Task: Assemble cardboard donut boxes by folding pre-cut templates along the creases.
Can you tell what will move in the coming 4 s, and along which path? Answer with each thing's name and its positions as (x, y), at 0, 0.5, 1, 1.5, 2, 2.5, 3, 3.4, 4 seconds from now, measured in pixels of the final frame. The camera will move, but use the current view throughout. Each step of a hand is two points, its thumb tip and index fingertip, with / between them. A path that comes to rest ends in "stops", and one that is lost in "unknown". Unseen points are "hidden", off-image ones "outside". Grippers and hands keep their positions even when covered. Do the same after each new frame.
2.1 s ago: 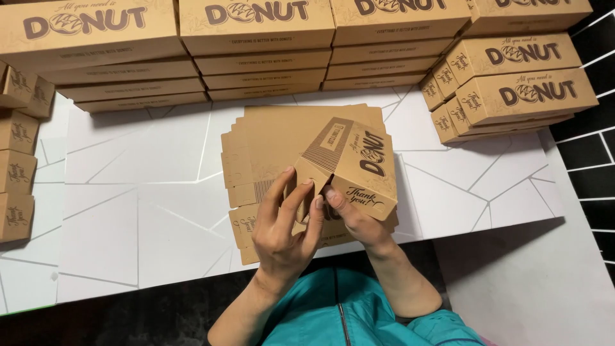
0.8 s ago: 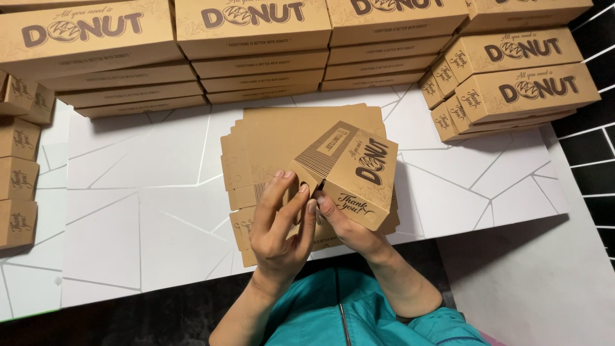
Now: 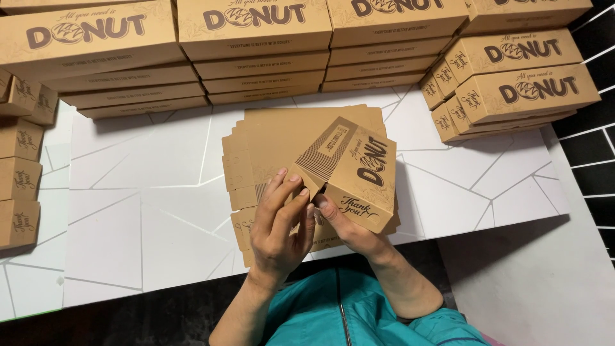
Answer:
folded cardboard donut box: (346, 173) (345, 178) (343, 173) (344, 173) (344, 173) (345, 176) (343, 176) (340, 166) (359, 178)
left hand: (311, 203)/(309, 191) (310, 204)/(306, 191) (309, 203)/(304, 189) (310, 204)/(306, 191) (311, 204)/(306, 191) (312, 201)/(312, 191) (307, 196)/(304, 165) (311, 188)/(301, 176) (290, 201)/(290, 162)
right hand: (318, 194)/(312, 184) (317, 196)/(314, 181) (316, 186)/(313, 174) (310, 192)/(310, 176) (307, 192)/(309, 182) (320, 194)/(317, 178) (306, 199)/(311, 192) (315, 193)/(317, 171) (294, 205)/(300, 187)

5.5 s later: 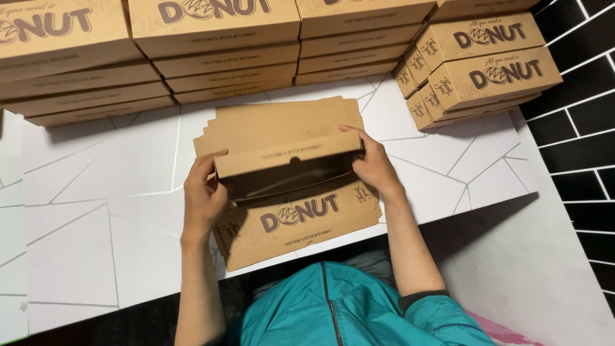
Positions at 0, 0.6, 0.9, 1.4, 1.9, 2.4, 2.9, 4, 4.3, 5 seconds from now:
folded cardboard donut box: (290, 168) (289, 168) (290, 168) (287, 165) (288, 163) (291, 160) (298, 161) (306, 162) (325, 155) (300, 168)
left hand: (225, 171)/(227, 157) (223, 206)/(231, 161) (237, 208)/(233, 165) (231, 173)/(224, 150) (238, 176)/(229, 152) (281, 179)/(279, 150) (246, 185)/(239, 159) (279, 192)/(262, 154) (275, 189)/(257, 157) (250, 188)/(225, 155)
right hand: (358, 164)/(341, 129) (347, 180)/(342, 136) (337, 183)/(345, 139) (352, 145)/(344, 140) (347, 145)/(340, 136) (281, 185)/(279, 152) (328, 169)/(360, 136) (326, 194)/(339, 162) (368, 171)/(399, 131) (360, 167)/(376, 128)

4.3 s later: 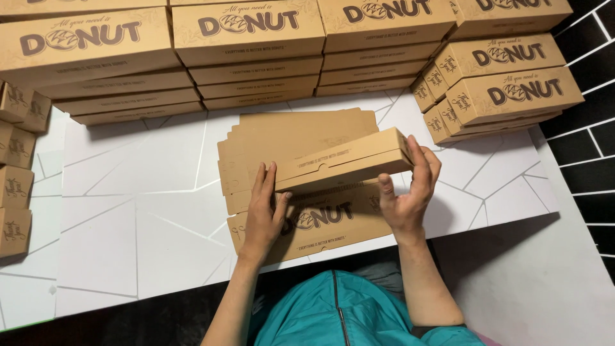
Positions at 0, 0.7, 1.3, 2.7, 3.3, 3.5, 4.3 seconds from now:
folded cardboard donut box: (338, 161) (314, 173) (304, 167) (306, 175) (316, 167) (344, 155) (539, 46)
left hand: (289, 193)/(273, 162) (265, 189)/(244, 158) (272, 200)/(271, 175) (252, 173)/(242, 168) (198, 179)/(179, 161) (188, 185)/(165, 168) (188, 186)/(167, 169)
right hand: (379, 176)/(410, 140) (372, 176)/(388, 138) (328, 188)/(350, 160) (345, 172)/(359, 168) (365, 164)/(374, 149) (401, 154)/(410, 138) outside/(613, 47)

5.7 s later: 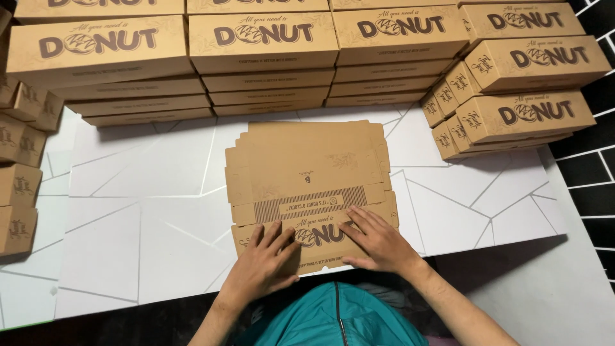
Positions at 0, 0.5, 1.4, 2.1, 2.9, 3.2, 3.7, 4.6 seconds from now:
flat cardboard donut box template: (311, 197) (310, 196) (305, 195) (326, 205) (312, 205) (312, 197) stops
left hand: (298, 277)/(297, 242) (290, 276)/(291, 258) (269, 267)/(273, 259) (239, 183)/(212, 170) (296, 178)/(284, 154) (289, 166)/(284, 132) (291, 166)/(295, 152) (284, 166)/(268, 147)
right hand: (341, 262)/(338, 222) (351, 269)/(340, 237) (375, 248)/(367, 222) (430, 157)/(442, 144) (324, 175)/(327, 149) (322, 169)/(326, 144) (322, 169)/(318, 140) (332, 158)/(350, 136)

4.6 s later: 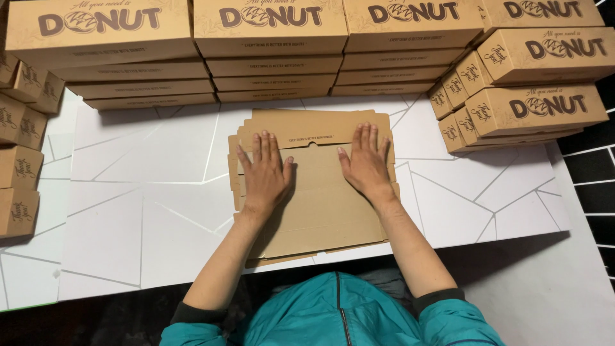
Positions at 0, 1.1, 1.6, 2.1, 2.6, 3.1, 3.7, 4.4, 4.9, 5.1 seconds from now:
left hand: (290, 158)/(274, 137) (268, 148)/(269, 136) (272, 177)/(277, 174) (304, 187)/(301, 166) (279, 192)/(266, 167) (281, 186)/(278, 162) (283, 183)/(283, 160) (262, 185)/(250, 152) (278, 174)/(269, 165) (312, 226)/(305, 198)
right hand: (339, 150)/(358, 127) (354, 140)/(355, 128) (368, 164)/(371, 157) (312, 196)/(315, 167) (354, 175)/(367, 153) (356, 173)/(363, 150) (342, 175)/(345, 151) (373, 171)/(398, 142) (348, 239)/(347, 200) (346, 232)/(346, 207)

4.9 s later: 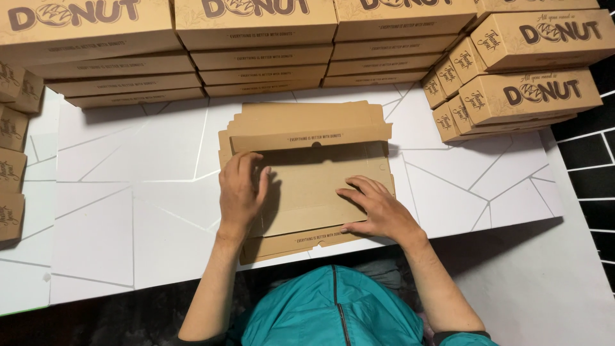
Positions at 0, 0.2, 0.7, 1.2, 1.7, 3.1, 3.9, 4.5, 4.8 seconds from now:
flat cardboard donut box template: (313, 185) (313, 176) (312, 163) (312, 166) (312, 165) (313, 165) (323, 164) stops
left hand: (269, 168)/(260, 160) (306, 220)/(298, 192) (290, 204)/(295, 191) (289, 228)/(285, 200) (304, 226)/(306, 198) (259, 194)/(254, 188) (289, 191)/(299, 164) (315, 203)/(301, 171) (301, 201)/(304, 175)
right hand: (342, 233)/(340, 193) (341, 225)/(340, 200) (338, 195)/(330, 178) (336, 212)/(343, 182) (331, 220)/(328, 189) (366, 179)/(370, 174) (306, 189)/(308, 164) (339, 181)/(354, 155) (332, 188)/(334, 160)

